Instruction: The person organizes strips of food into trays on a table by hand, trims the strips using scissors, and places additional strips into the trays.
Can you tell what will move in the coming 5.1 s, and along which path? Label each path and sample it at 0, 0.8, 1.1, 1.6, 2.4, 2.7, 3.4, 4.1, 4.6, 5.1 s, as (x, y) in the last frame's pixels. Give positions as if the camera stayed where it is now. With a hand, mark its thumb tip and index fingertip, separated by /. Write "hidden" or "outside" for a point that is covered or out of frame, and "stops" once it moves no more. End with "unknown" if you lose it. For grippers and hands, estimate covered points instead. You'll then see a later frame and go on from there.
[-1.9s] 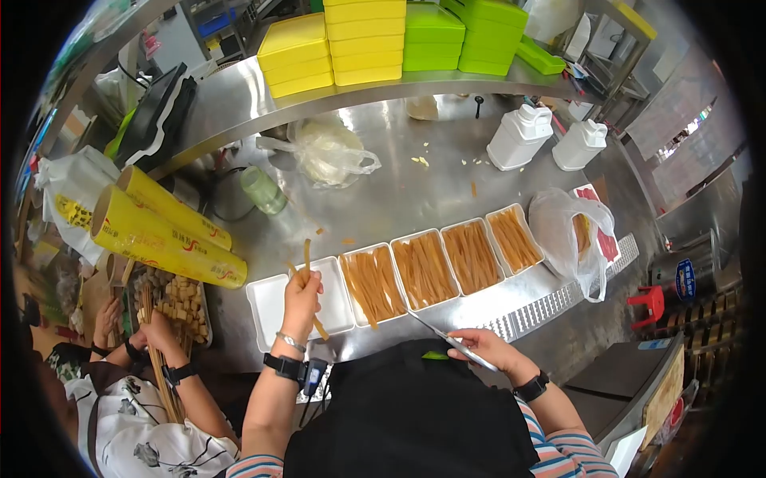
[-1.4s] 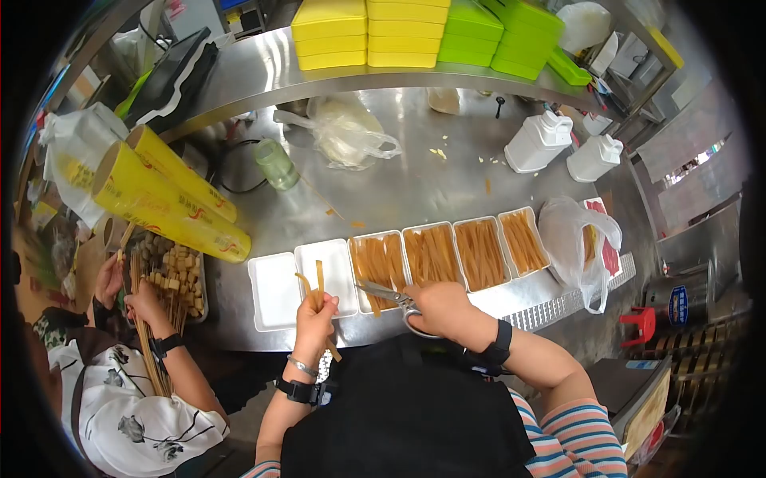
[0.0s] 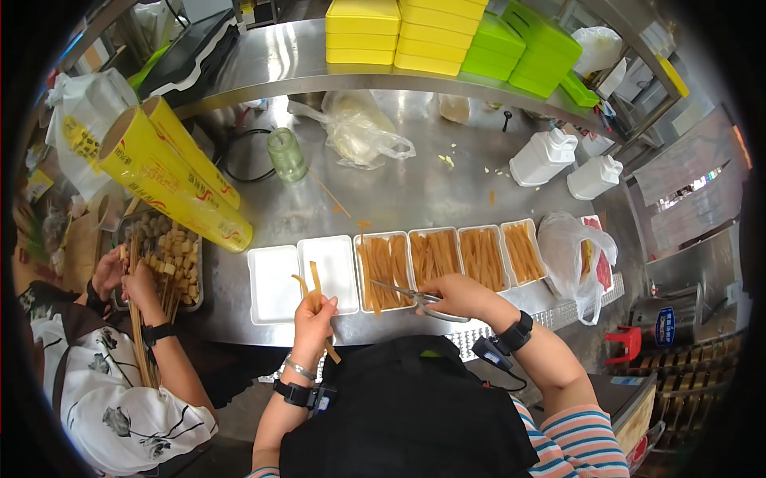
metal scissors: (419, 298) (429, 313) (430, 310) (442, 300) (428, 296) (428, 295) (426, 297) (454, 301) (468, 331) (467, 343)
small bunch of brown food strips: (317, 305) (338, 314) (340, 316) (337, 323) (360, 327) (359, 326) (364, 323) (305, 249) (302, 210) (316, 262)
left hand: (335, 297)/(329, 300) (362, 312)/(346, 314) (363, 312)/(348, 315) (348, 310)/(348, 323) (366, 308)/(371, 313) (365, 308)/(370, 312) (368, 308)/(374, 311) (319, 239)/(321, 244) (314, 208)/(313, 213) (313, 235)/(326, 246)
right hand: (421, 310)/(422, 294) (422, 322)/(421, 308) (423, 320)/(423, 306) (444, 306)/(444, 306) (434, 304)/(421, 297) (433, 301)/(424, 301) (432, 306)/(421, 299) (463, 314)/(455, 305) (467, 348)/(465, 335) (462, 359)/(468, 344)

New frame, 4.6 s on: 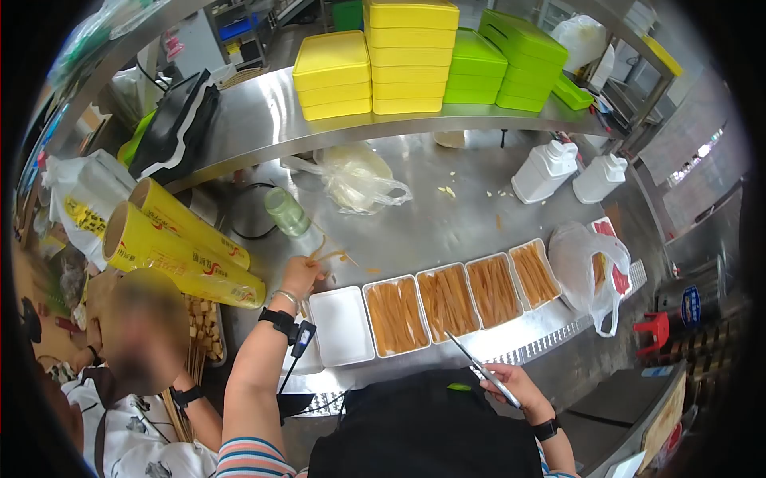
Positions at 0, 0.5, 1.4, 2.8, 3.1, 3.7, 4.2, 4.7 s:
metal scissors: (481, 368) (481, 378) (450, 249) (434, 229) stops
small bunch of brown food strips: (309, 265) (323, 319) (331, 401) (350, 360) (341, 324) stops
left hand: (320, 262)/(320, 267) (320, 295)/(334, 303) (327, 389)/(340, 385) (319, 338)/(339, 329) (300, 358)/(304, 348) (321, 360)/(316, 349) (326, 360)/(321, 347) (349, 366)/(348, 365)
right hand: (481, 384)/(480, 369) (479, 392)/(484, 377) (466, 263)/(464, 245) (344, 373)/(345, 370) (332, 338)/(335, 337) (331, 329)/(339, 330) (339, 337)/(348, 330) (457, 368)/(459, 362)

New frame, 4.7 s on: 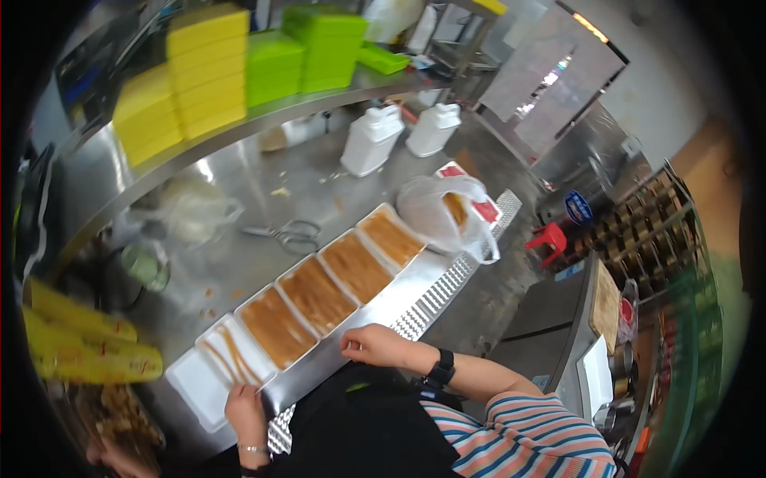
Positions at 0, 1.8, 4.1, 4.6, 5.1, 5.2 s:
large bundle of brown food strips: hidden hidden hidden hidden (505, 189) (479, 190)
left hand: (257, 392)/(256, 390) (376, 342)/(373, 338) unknown
right hand: (348, 350)/(348, 344) (449, 199)/(446, 189) unknown

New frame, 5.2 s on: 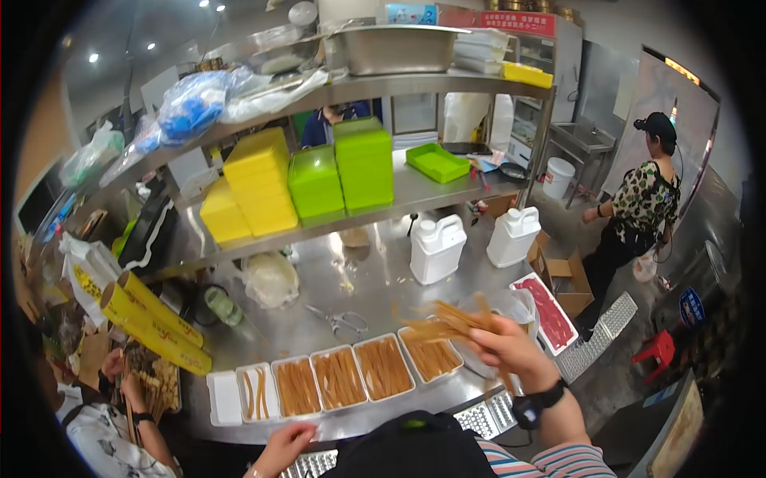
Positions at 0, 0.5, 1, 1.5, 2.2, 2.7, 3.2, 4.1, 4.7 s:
large bundle of brown food strips: (469, 329) (340, 386) (290, 390) (339, 403) (344, 400) (339, 398) (333, 410) (216, 429) (209, 412)
left hand: (312, 434)/(315, 430) (333, 369)/(346, 360) (281, 371)/(290, 375) (330, 389)/(345, 385) (357, 399)/(355, 395) (350, 393)/(346, 389) (342, 404)/(339, 401) (220, 420)/(221, 418) (215, 405)/(218, 403)
right hand: (474, 332)/(462, 326) (337, 385)/(334, 379) (346, 384)/(343, 387) (328, 367)/(326, 372) (346, 362)/(347, 364) (352, 370)/(350, 371) (348, 372)/(340, 376) (251, 378)/(255, 383) (247, 380)/(250, 375)

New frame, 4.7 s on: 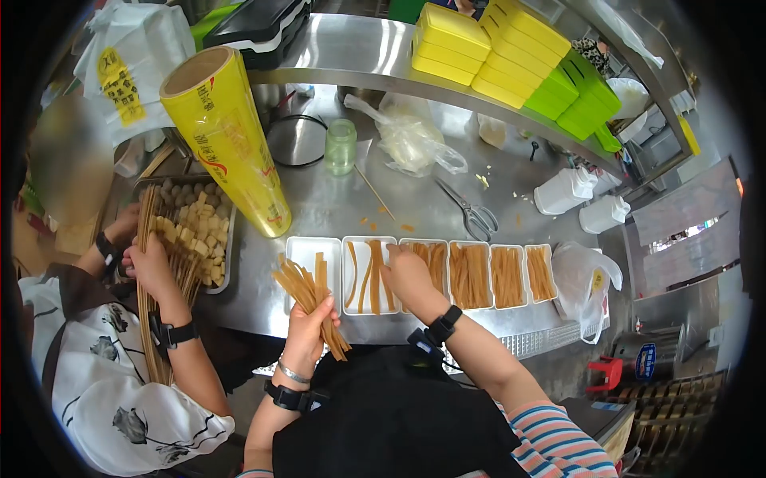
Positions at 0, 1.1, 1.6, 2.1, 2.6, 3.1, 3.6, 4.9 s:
large bundle of brown food strips: (312, 305) hidden hidden (355, 305) (381, 305) (393, 307) (355, 327) (340, 321)

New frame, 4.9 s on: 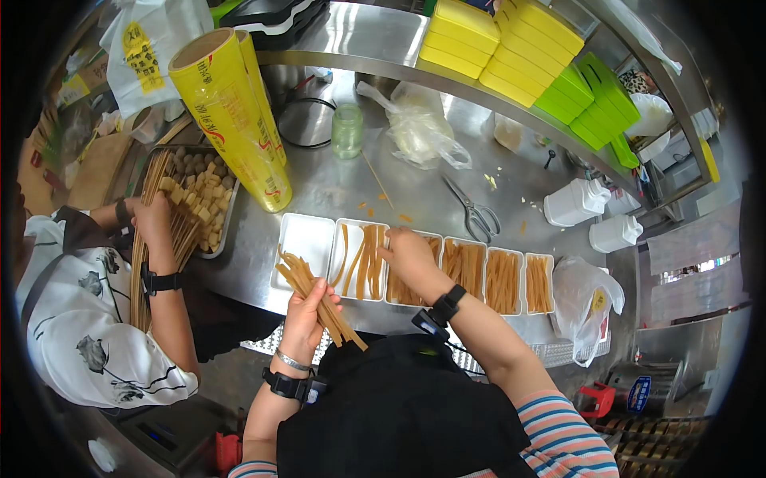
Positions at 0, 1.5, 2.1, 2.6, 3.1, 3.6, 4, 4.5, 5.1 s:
large bundle of brown food strips: (317, 299) (346, 292) (337, 289) (322, 297) (298, 301) (313, 293) (310, 290) (316, 288) (317, 284)
left hand: (321, 278)/(325, 279) (353, 283)/(360, 277) (346, 280)/(350, 277) (328, 286)/(330, 282) (307, 291)/(310, 285) (324, 283)/(326, 278) (325, 282)/(322, 278) (326, 278)/(326, 277) (333, 276)/(332, 274)
right hand: (377, 243)/(388, 234) (363, 272)/(364, 274) (353, 272)/(354, 273) (356, 243)/(357, 244) (340, 241)/(343, 243) (355, 240)/(357, 247) (340, 252)/(346, 253) (353, 247)/(354, 253) (332, 265)/(334, 270)

